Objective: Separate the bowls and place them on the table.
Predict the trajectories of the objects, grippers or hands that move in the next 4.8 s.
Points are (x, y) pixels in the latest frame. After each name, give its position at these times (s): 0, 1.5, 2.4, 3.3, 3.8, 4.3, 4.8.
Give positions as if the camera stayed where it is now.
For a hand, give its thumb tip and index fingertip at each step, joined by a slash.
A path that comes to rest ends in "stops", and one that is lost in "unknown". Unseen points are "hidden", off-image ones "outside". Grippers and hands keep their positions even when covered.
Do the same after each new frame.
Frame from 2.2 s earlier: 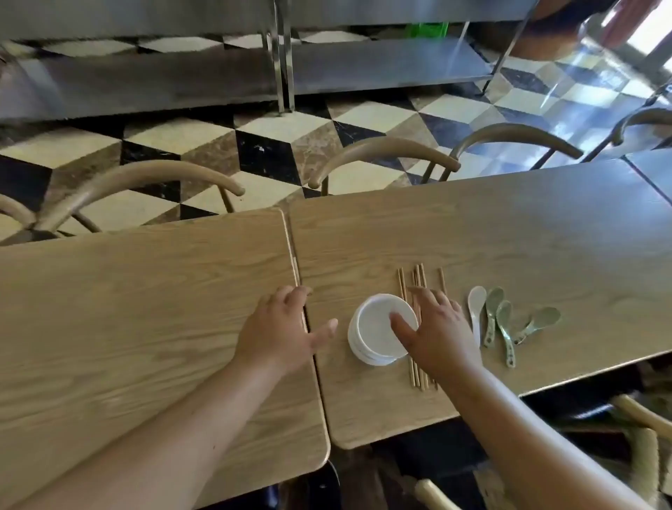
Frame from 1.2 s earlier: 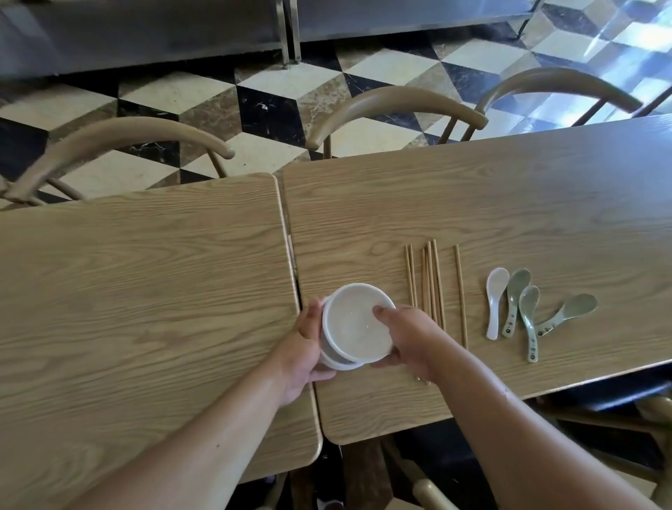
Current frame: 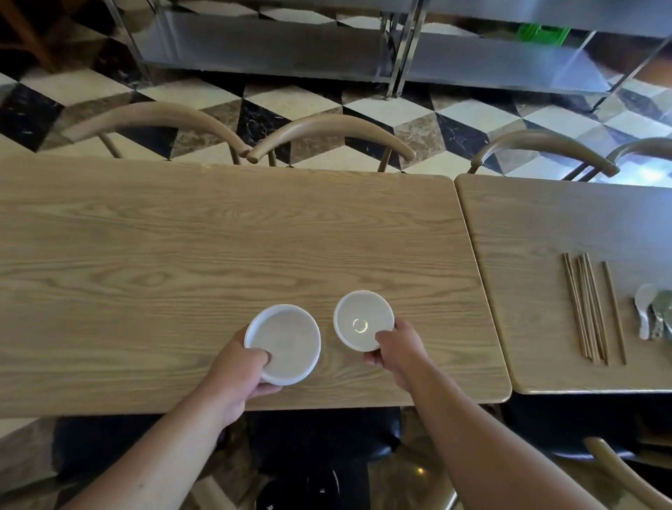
small white bowl: (282, 344) outside (77, 328) (56, 323) stops
left hand: (263, 360)/(266, 328) outside outside outside outside outside outside
right hand: (386, 346)/(379, 325) outside (82, 348)/(96, 331) outside outside outside outside

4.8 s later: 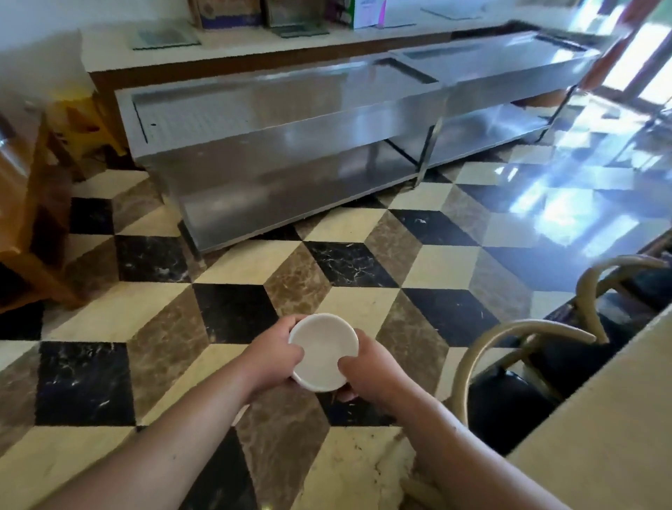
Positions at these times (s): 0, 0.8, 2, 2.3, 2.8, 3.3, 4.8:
small white bowl: (323, 352) (538, 257) (666, 393) outside (671, 469) (628, 467) (641, 464)
small white bowl: hidden hidden hidden outside (664, 421) outside outside
left hand: (300, 351)/(313, 319) (529, 244)/(549, 238) outside outside (667, 399)/outside (671, 390)/outside outside
right hand: (344, 364)/(336, 337) (550, 261)/(552, 259) (650, 409)/(643, 403) (671, 451)/(666, 447) (654, 480)/(665, 477) (607, 470)/(620, 488) outside

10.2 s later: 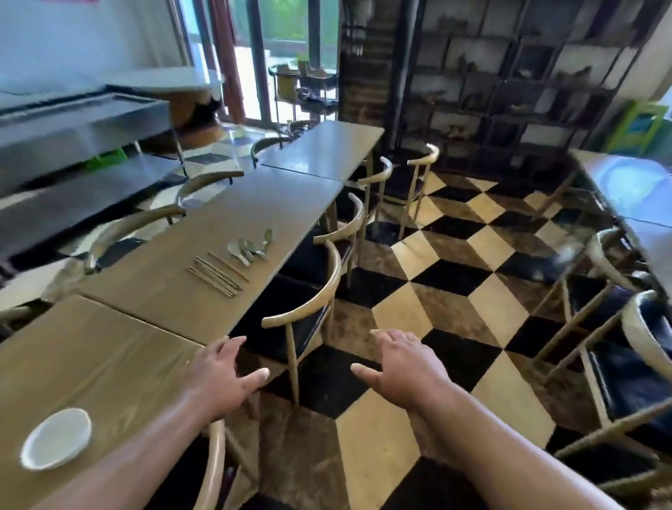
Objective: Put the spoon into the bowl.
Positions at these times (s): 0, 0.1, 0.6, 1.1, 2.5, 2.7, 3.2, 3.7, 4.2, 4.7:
white soup spoon: (237, 252) (237, 252) (237, 252) (237, 252) (236, 254) (230, 258) (180, 289) outside outside outside
green soup spoon: hidden (246, 248) (246, 248) (246, 248) (236, 248) (230, 251) (182, 279) outside outside outside
green soup spoon: hidden hidden (256, 245) (256, 245) (251, 239) (247, 241) (198, 251) outside outside outside
green soup spoon: (267, 240) (267, 240) (267, 240) (267, 240) (253, 242) (249, 244) (195, 257) (2, 418) (52, 414) (56, 435)
left hand: (267, 367)/(242, 336) (264, 340)/(240, 316) (241, 271)/(220, 266) (248, 241)/(229, 245) (245, 255)/(250, 257) (238, 259)/(245, 261) (196, 287)/(207, 285) (2, 428)/(37, 424) outside/(5, 489) outside/(9, 472)
right hand: (352, 362)/(374, 328) (338, 323)/(357, 295) (274, 256)/(286, 244) (265, 231)/(274, 230) (256, 251)/(261, 251) (257, 255)/(260, 253) (211, 270)/(210, 277) (19, 432)/(42, 441) (78, 397)/(90, 397) (55, 406)/(76, 392)

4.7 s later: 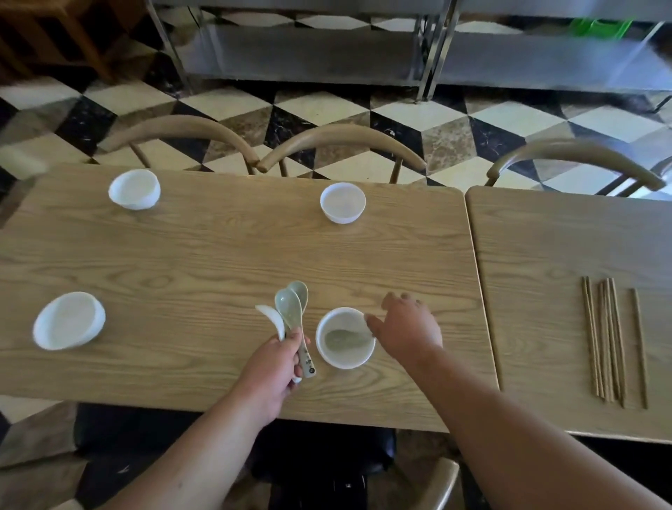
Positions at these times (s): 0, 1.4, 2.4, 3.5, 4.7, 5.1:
white soup spoon: (274, 320) outside outside outside outside outside
green soup spoon: (299, 295) outside outside outside outside outside
green soup spoon: (292, 321) (76, 322) (81, 322) stops
left hand: (298, 330)/(308, 346) outside outside outside outside outside
right hand: (368, 317)/(387, 316) (85, 312)/(108, 317) outside outside outside outside

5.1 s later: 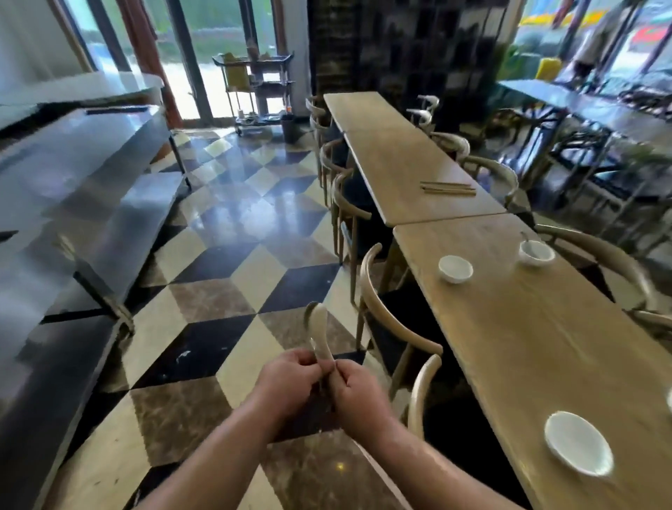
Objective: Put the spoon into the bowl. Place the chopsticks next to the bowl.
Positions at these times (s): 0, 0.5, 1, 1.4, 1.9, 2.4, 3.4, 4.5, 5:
white soup spoon: (320, 334) (441, 335) (593, 416) (587, 456) (593, 468) (593, 468) hidden hidden hidden
green soup spoon: (311, 322) (433, 314) (541, 357) (555, 377) (539, 327) (455, 258) hidden hidden hidden
left hand: (328, 359)/(335, 363) (439, 366)/(439, 372) (544, 389)/(539, 394) (565, 405)/(557, 409) (548, 353)/(546, 359) (460, 271)/(462, 276) outside unknown
right hand: (326, 367)/(312, 377) (453, 366)/(429, 366) (605, 448)/(598, 444) (626, 482)/(617, 484) (552, 352)/(542, 359) (465, 268)/(461, 270) outside unknown

